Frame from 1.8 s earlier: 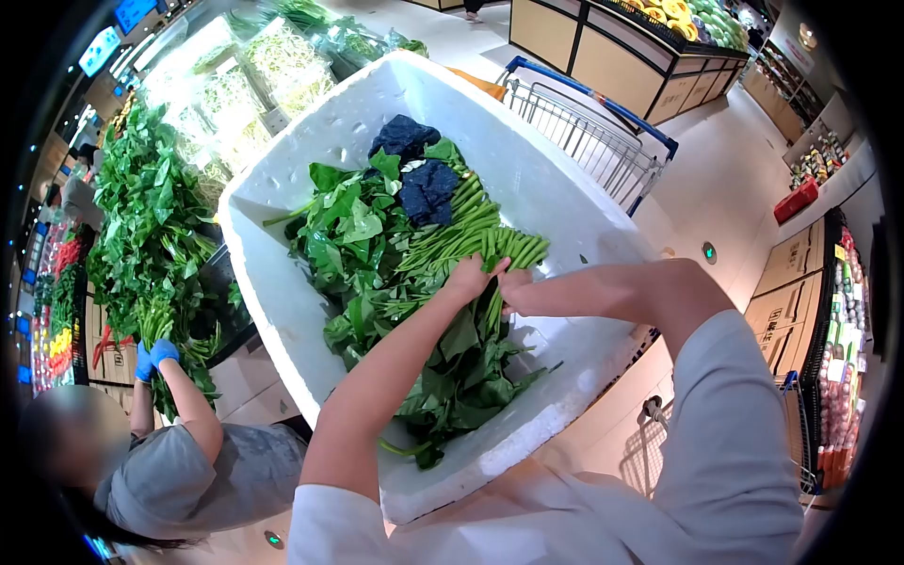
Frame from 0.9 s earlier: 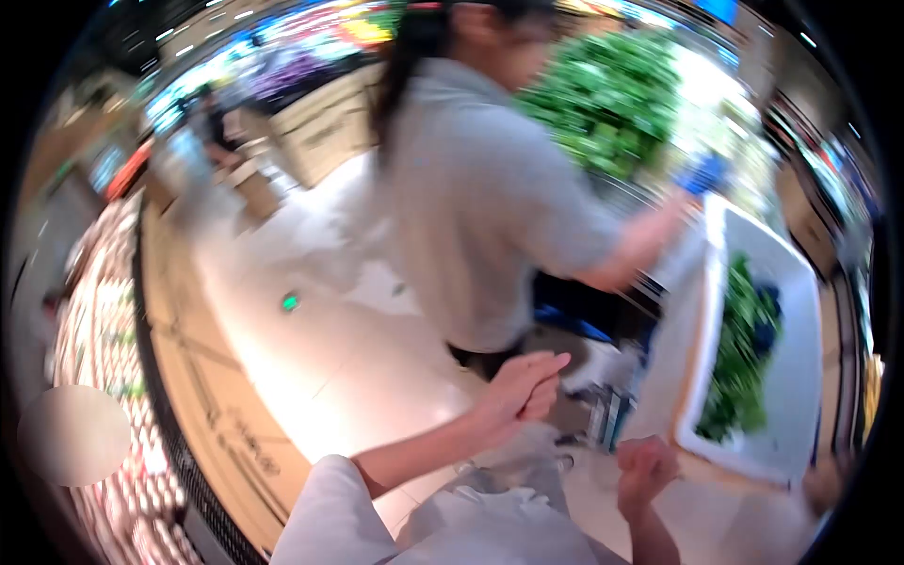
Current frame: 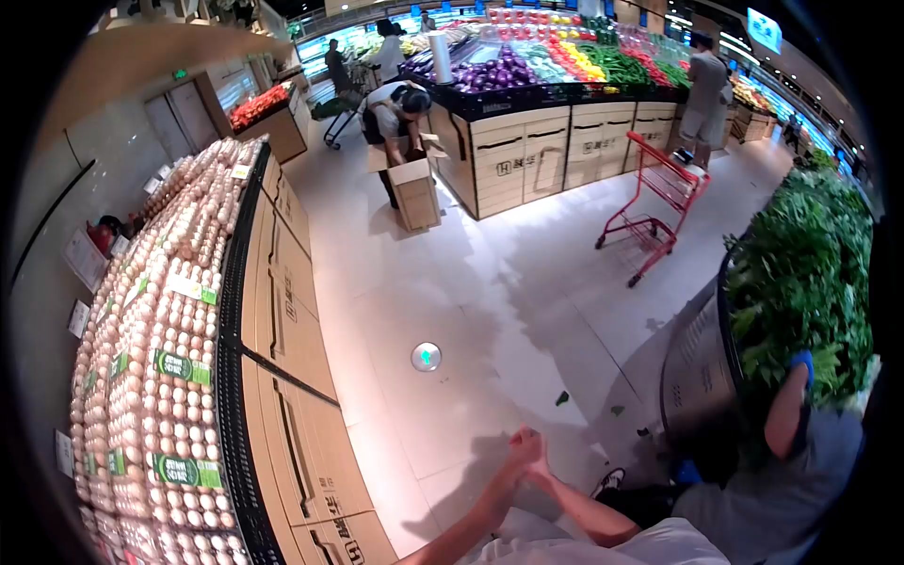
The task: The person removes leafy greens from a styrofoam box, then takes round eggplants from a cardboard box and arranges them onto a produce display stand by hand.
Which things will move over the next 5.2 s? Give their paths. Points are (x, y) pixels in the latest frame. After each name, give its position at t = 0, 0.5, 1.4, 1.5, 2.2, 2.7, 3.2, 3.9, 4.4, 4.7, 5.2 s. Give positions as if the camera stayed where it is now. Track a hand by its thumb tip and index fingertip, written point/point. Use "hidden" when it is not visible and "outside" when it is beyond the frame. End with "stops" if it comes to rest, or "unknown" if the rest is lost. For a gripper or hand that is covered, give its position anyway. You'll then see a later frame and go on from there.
round purple eggplant: hidden hidden hidden hidden hidden hidden hidden hidden (428, 194) (414, 173) (411, 166)
left hand: (518, 459)/(531, 451) (423, 299)/(426, 301) (439, 162)/(435, 167) (432, 155)/(430, 157) (397, 172)/(395, 172) (398, 170)/(394, 169) (394, 169)/(384, 166) (400, 152)/(398, 151) (407, 165)/(408, 167) (413, 170)/(408, 174) (408, 163)/(408, 170)
right hand: (505, 445)/(507, 436) (382, 300)/(376, 311) (403, 175)/(404, 181) (403, 174)/(404, 179) (414, 166)/(415, 164) (421, 171)/(420, 167) (428, 166)/(427, 166) (422, 180)/(422, 179) (427, 197)/(423, 194) (414, 174)/(422, 174) (419, 176)/(418, 175)

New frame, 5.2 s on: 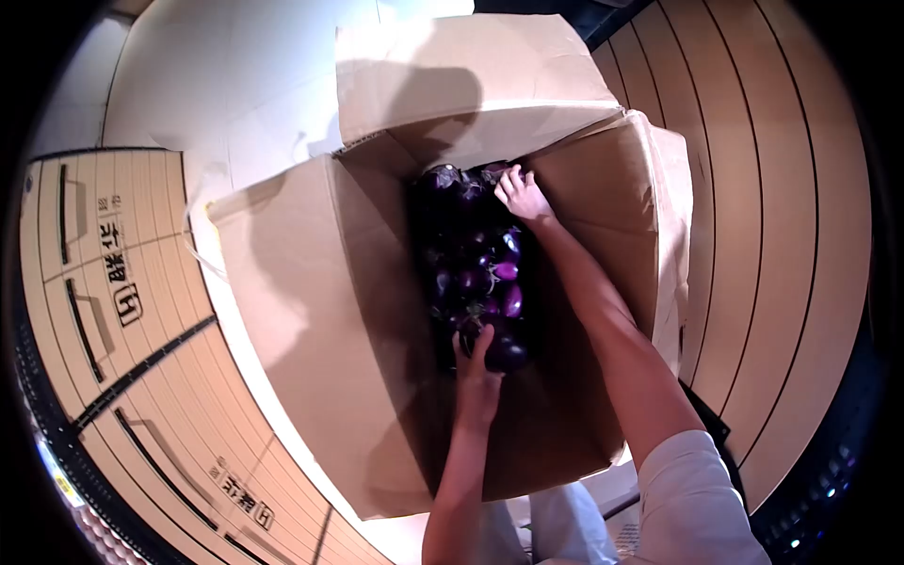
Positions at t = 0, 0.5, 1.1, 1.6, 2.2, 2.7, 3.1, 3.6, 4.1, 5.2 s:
round purple eggplant: (496, 349) outside hidden outside hidden hidden hidden hidden hidden hidden
round purple eggplant: (501, 179) (559, 397) outside outside (474, 311) hidden hidden hidden hidden hidden
left hand: (487, 330)/(472, 316) outside/(447, 518) unknown
right hand: (504, 193)/(500, 177) (539, 456)/(592, 399) unknown

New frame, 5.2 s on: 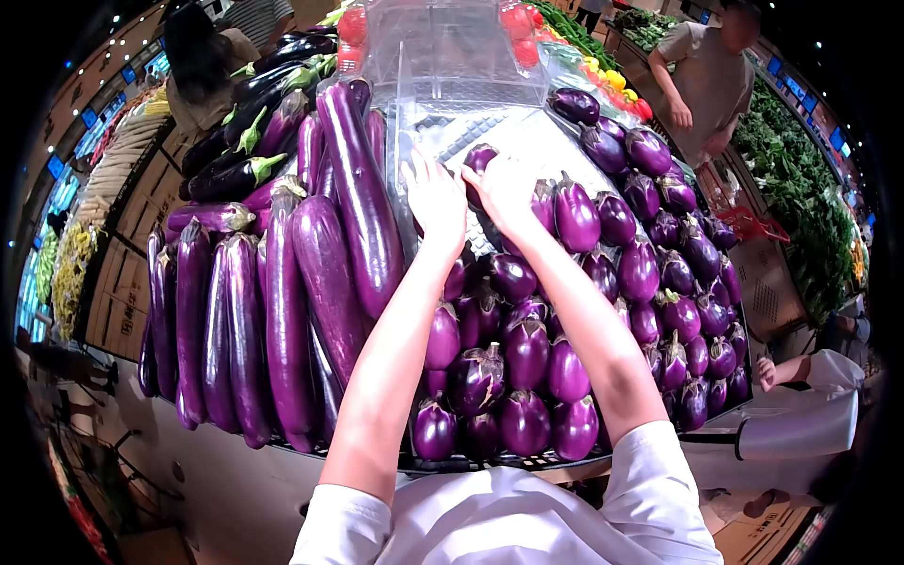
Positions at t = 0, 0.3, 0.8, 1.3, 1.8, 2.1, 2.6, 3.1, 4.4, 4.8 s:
open cardboard box: (562, 495) (562, 495) (562, 495) (571, 502) (540, 512) (530, 513) stops
dark purple eggplant: hidden hidden hidden hidden hidden hidden hidden (500, 515) (521, 537) (517, 537)
left hand: (455, 173)/(426, 154) (474, 192)/(462, 158) (547, 528)/(557, 525) (512, 512)/(516, 511) (476, 503)/(479, 504) (454, 515)/(456, 510) (493, 505)/(501, 505) (506, 514)/(501, 510) (524, 512)/(541, 513) (527, 514)/(544, 514)
right hand: (465, 172)/(506, 159) (459, 165)/(492, 171) (627, 515)/(631, 509) (500, 536)/(513, 529) (462, 524)/(466, 521) (448, 528)/(454, 525) (502, 534)/(503, 529) (509, 510)/(509, 513) (520, 540)/(513, 535) (517, 539)/(510, 535)

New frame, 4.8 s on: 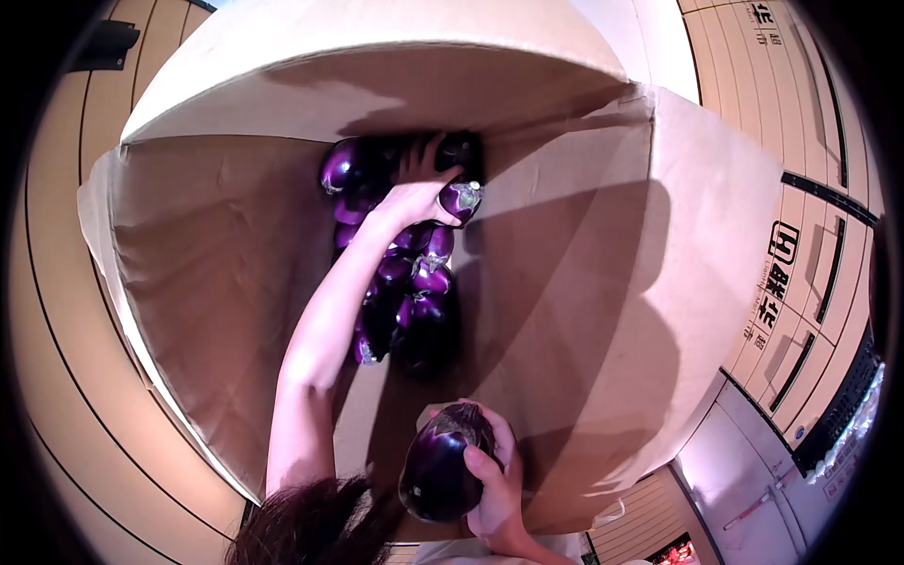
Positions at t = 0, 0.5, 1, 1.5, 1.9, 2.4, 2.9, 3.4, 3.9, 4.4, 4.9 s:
dark purple eggplant: (446, 463) (444, 483) (431, 548) hidden hidden hidden hidden hidden hidden hidden hidden
oval purple eggplant: (458, 151) (457, 153) (433, 190) hidden hidden hidden hidden hidden hidden hidden hidden
large purple eggplant: (458, 201) (459, 203) (452, 232) hidden hidden hidden hidden hidden hidden hidden hidden
left hand: (456, 222)/(461, 171) (449, 224)/(458, 171) (456, 263)/(451, 207) unknown
right hand: (464, 447)/(466, 406) (473, 458)/(471, 413) (472, 522)/(471, 463) unknown

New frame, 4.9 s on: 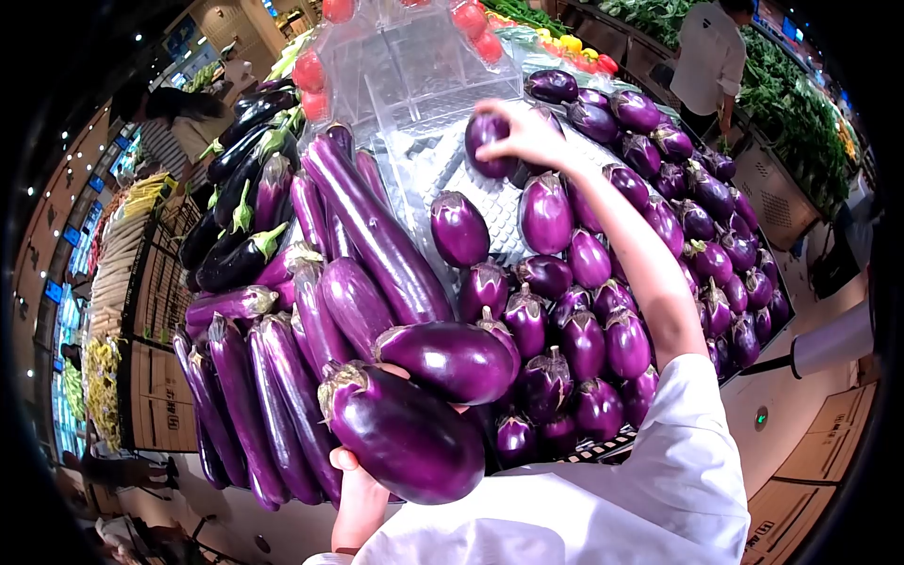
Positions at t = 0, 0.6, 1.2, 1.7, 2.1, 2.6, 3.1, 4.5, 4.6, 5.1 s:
dark purple eggplant: (545, 127) (584, 136) (608, 141) (608, 141) (608, 141) (608, 141) hidden (607, 138) (607, 135) (601, 140)
oval purple eggplant: (446, 362) (502, 303) (509, 202) (496, 209) (503, 218) (499, 207) (544, 136) (705, 192) (708, 200) (653, 215)
large purple eggplant: (404, 432) (447, 355) (447, 178) (447, 209) (441, 211) (433, 172) (475, 149) (497, 169) stops
round purple eggplant: (489, 143) (545, 136) stops
left hand: (331, 464)/(395, 370) (388, 354)/(462, 293) (427, 128)/(447, 143) (479, 178)/(471, 192) (475, 186)/(467, 197) (451, 138)/(449, 150) (488, 121)/(462, 124) (613, 210)/(636, 177) (621, 207)/(642, 171) (639, 202)/(646, 160)
right hand: (482, 155)/(476, 108) (569, 112)/(578, 81) (501, 198)/(506, 160) (482, 200)/(498, 166) (485, 209)/(489, 174) (487, 229)/(479, 177) (541, 120)/(547, 93) (719, 171)/(724, 160) (720, 178)/(726, 169) (651, 227)/(661, 182)

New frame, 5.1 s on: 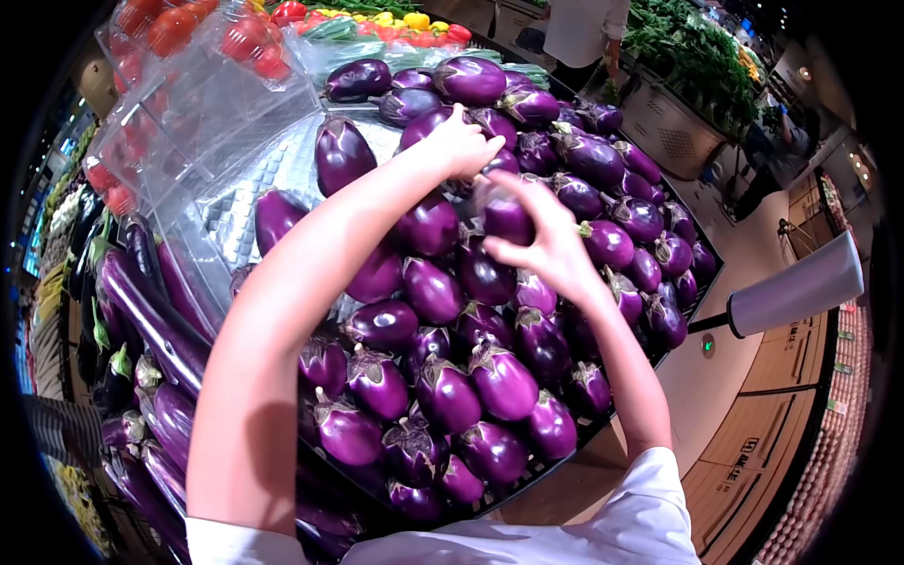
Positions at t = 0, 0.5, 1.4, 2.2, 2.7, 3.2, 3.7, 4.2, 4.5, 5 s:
round purple eggplant: (471, 177) (470, 170) (464, 169) (483, 160) stops
dark purple eggplant: (425, 131) (439, 115) (421, 123) (419, 111) (416, 131) (420, 138) stops
oval purple eggplant: (507, 213) (523, 224) stops
large purple eggplant: (280, 220) (280, 220) (280, 220) (280, 220) (280, 220) (315, 250) (304, 255) (312, 265) (316, 271) (321, 281)
plump bright purple eggplant: (373, 268) (373, 268) (373, 268) (357, 252) (368, 232) (369, 222) stops
oval bright purple eggplant: (427, 225) (427, 225) (427, 225) (435, 199) stops
left hand: (489, 197)/(492, 139) (437, 193)/(479, 141) (402, 241)/(432, 178) (431, 210)/(422, 161) (390, 142)/(376, 117) (316, 192)/(317, 202) (314, 264)/(270, 250) (320, 300)/(286, 214) (322, 236)/(291, 216) (337, 254)/(311, 214)
right hand: (493, 244)/(500, 176) (511, 178)/(496, 134) (466, 199)/(482, 145) (353, 292)/(336, 231) (376, 269)/(336, 217) stops

